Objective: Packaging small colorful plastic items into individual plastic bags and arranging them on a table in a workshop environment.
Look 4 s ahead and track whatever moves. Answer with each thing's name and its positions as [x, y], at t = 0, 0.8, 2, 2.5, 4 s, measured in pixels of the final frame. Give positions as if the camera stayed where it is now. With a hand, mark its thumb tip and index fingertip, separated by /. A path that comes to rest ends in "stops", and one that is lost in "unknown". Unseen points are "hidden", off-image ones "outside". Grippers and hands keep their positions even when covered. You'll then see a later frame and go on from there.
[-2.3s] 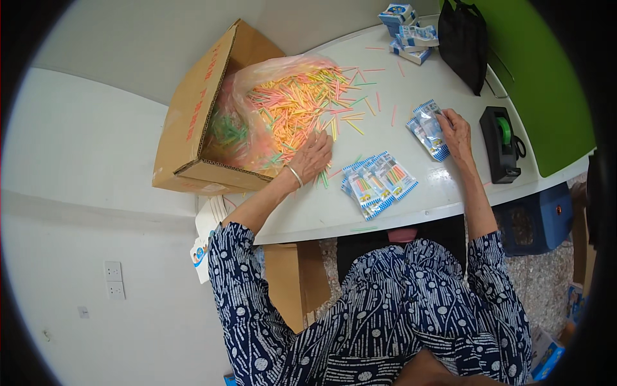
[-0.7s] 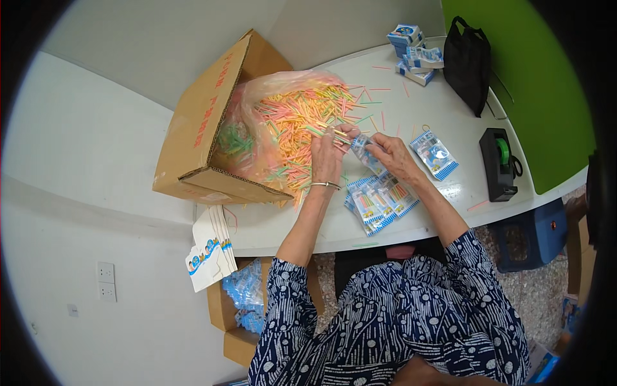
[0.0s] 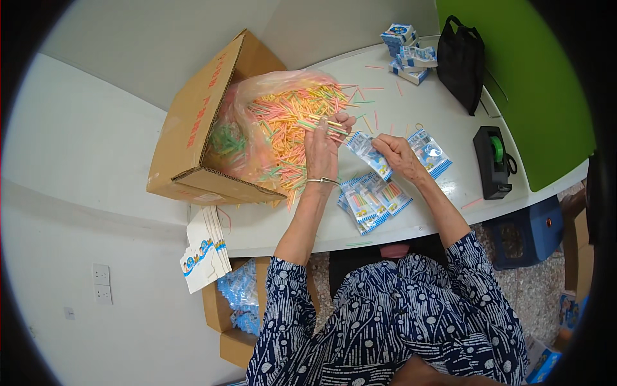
blue and clear plastic bag: [368, 154] [371, 164] [368, 155] [367, 158] [376, 145]
bunch of colorful plastic sticks: [324, 129] [336, 135] [371, 160] hidden hidden
left hand: [324, 118]/[339, 116] [339, 132]/[356, 129] [349, 134]/[354, 127] [346, 138]/[348, 133] [338, 154]/[332, 141]
right hand: [374, 143]/[378, 155] [375, 153]/[372, 161] [375, 144]/[366, 142] [376, 148]/[367, 146] [377, 155]/[375, 161]

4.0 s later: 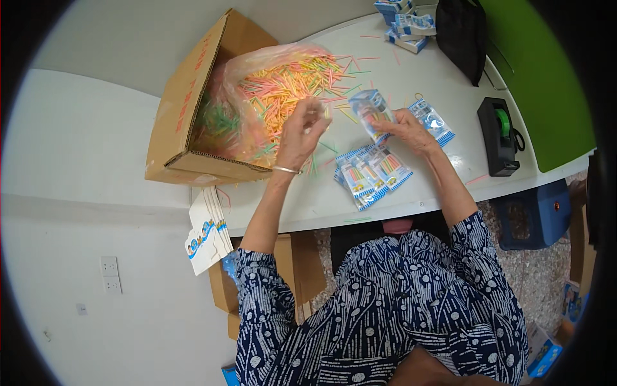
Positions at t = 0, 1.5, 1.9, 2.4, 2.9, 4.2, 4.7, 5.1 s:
blue and clear plastic bag: [372, 116] [363, 134] [361, 135] [363, 137] [364, 138] [368, 147] [385, 165] [383, 169]
blue and clear plastic bag: [431, 122] [431, 122] [431, 122] [431, 122] [431, 122] [431, 122] [422, 122] [395, 123]
few colorful plastic sticks: hidden [330, 89] [333, 97] [333, 104] [341, 122] hidden hidden hidden
left hand: [332, 127]/[324, 113] [333, 89]/[318, 70] [337, 96]/[320, 82] [335, 104]/[323, 93] [341, 113]/[343, 110] [366, 136]/[360, 119] [377, 153]/[370, 129] [383, 121]/[374, 105]
right hand: [373, 127]/[373, 133] [365, 140]/[366, 147] [364, 143]/[363, 147] [365, 145]/[369, 149] [364, 146]/[365, 149] [373, 154]/[374, 155] [424, 118]/[433, 112] [402, 120]/[403, 107]

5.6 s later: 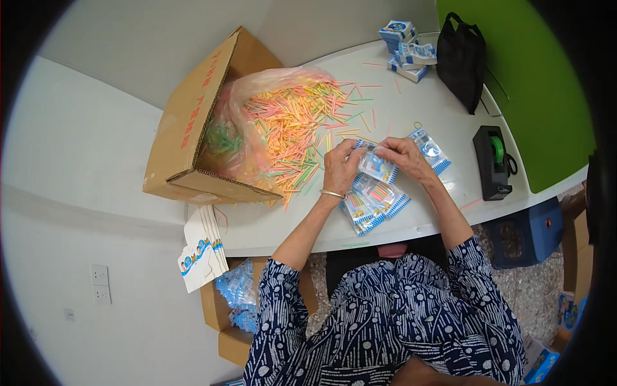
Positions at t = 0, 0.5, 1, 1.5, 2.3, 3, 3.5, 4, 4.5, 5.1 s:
blue and clear plastic bag: [375, 162] [373, 158] [369, 156] [368, 156] [368, 150] [309, 121] [339, 115] [338, 112] [319, 121] [339, 147]
bunch of orange and yellow plastic sticks: hidden hidden hidden hidden [282, 114] [298, 123] [310, 130] [316, 131] [290, 131] [297, 124]
left hand: [362, 150]/[361, 148] [359, 148]/[358, 148] [293, 119]/[302, 106] [300, 117]/[303, 106] [285, 108]/[288, 109] [303, 127]/[313, 122] [322, 123]/[317, 121] [317, 121]/[318, 116] [281, 118]/[288, 117] [288, 105]/[303, 110]
right hand: [379, 153]/[379, 156] [376, 154]/[379, 161] [375, 154]/[384, 160] [374, 152]/[386, 161] [375, 146]/[382, 155] [316, 119]/[310, 123] [339, 115]/[332, 116] [339, 113]/[332, 114] [330, 116]/[329, 120] [346, 142]/[341, 145]

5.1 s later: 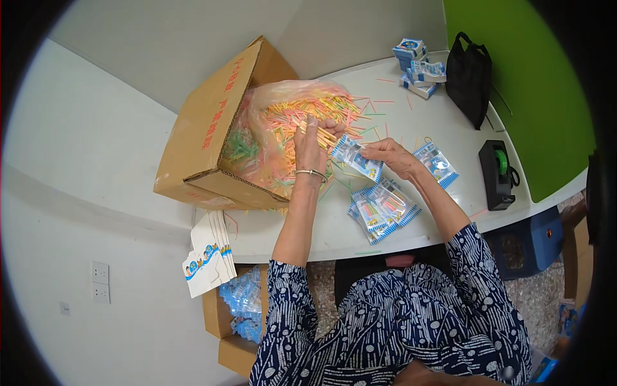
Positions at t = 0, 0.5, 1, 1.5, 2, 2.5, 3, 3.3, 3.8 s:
blue and clear plastic bag: [357, 158] [365, 160] [368, 167] [371, 170] [369, 163] [337, 148] [349, 149] [359, 152] [388, 138]
bunch of orange and yellow plastic sticks: [317, 134] [328, 139] [331, 145] [334, 142] [347, 151] [337, 152] hidden hidden hidden
left hand: [309, 115]/[323, 121] [331, 123]/[346, 131] [325, 125]/[345, 133] [335, 125]/[351, 132] [344, 132]/[358, 137] [316, 133]/[315, 126] [341, 142]/[341, 130] [354, 144]/[348, 125] [347, 179]/[352, 172]
right hand: [363, 154]/[357, 156] [368, 157]/[362, 158] [371, 163]/[365, 165] [373, 166]/[369, 170] [369, 160]/[362, 162] [342, 145]/[335, 146] [349, 152]/[345, 151] [355, 162]/[352, 160] [380, 144]/[378, 149]

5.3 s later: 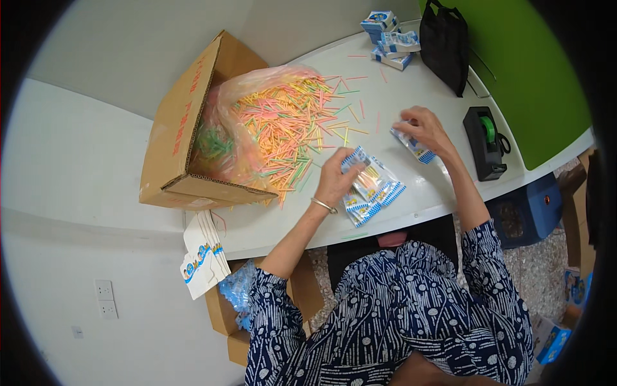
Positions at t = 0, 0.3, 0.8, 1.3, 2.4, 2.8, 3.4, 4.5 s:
blue and clear plastic bag: [413, 142] [411, 138] [368, 147] [357, 153] [368, 141] [344, 114] [322, 107] [330, 140]
bunch of orange and pink plastic sticks: hidden hidden hidden hidden hidden [280, 114] [302, 125] [293, 117]
left hand: [363, 167]/[357, 158] [362, 171]/[348, 149] [358, 139]/[355, 135] [344, 143]/[341, 138] [288, 124]/[286, 118] [282, 109]/[285, 113] [307, 113]/[303, 113] [290, 102]/[306, 102]
right hand: [396, 132]/[403, 124] [412, 130]/[417, 121] [369, 146]/[368, 126] [362, 145]/[374, 153] [375, 138]/[386, 151] [349, 120]/[346, 124] [324, 110]/[318, 111] [337, 138]/[334, 143]

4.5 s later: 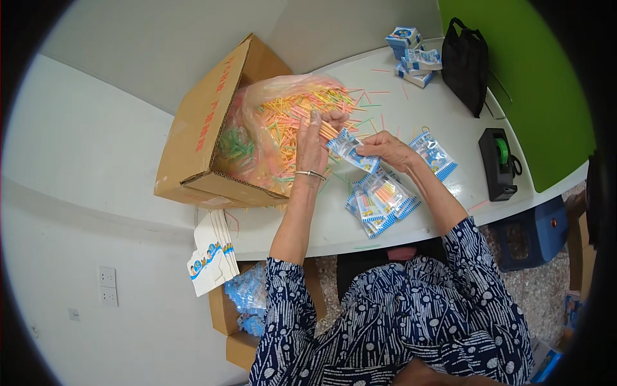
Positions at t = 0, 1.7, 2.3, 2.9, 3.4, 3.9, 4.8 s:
blue and clear plastic bag: [353, 152] [372, 150] [370, 158] [376, 167] [387, 194] stops
blue and clear plastic bag: [433, 155] [433, 155] [433, 155] [433, 155] [428, 155] [420, 153] [395, 160]
bunch of orange and pink plastic sticks: [317, 125] [374, 153] hidden hidden hidden hidden hidden
left hand: [316, 111]/[331, 113] [318, 133]/[317, 133] [353, 136]/[357, 129] [372, 159]/[368, 138] [378, 186]/[370, 165] [399, 154]/[389, 136] [379, 152]/[375, 145]
right hand: [358, 150]/[354, 154] [381, 148]/[376, 151] [374, 154]/[367, 157] [380, 177]/[378, 179] [426, 154]/[436, 143] [425, 150]/[430, 142] [401, 155]/[406, 162]

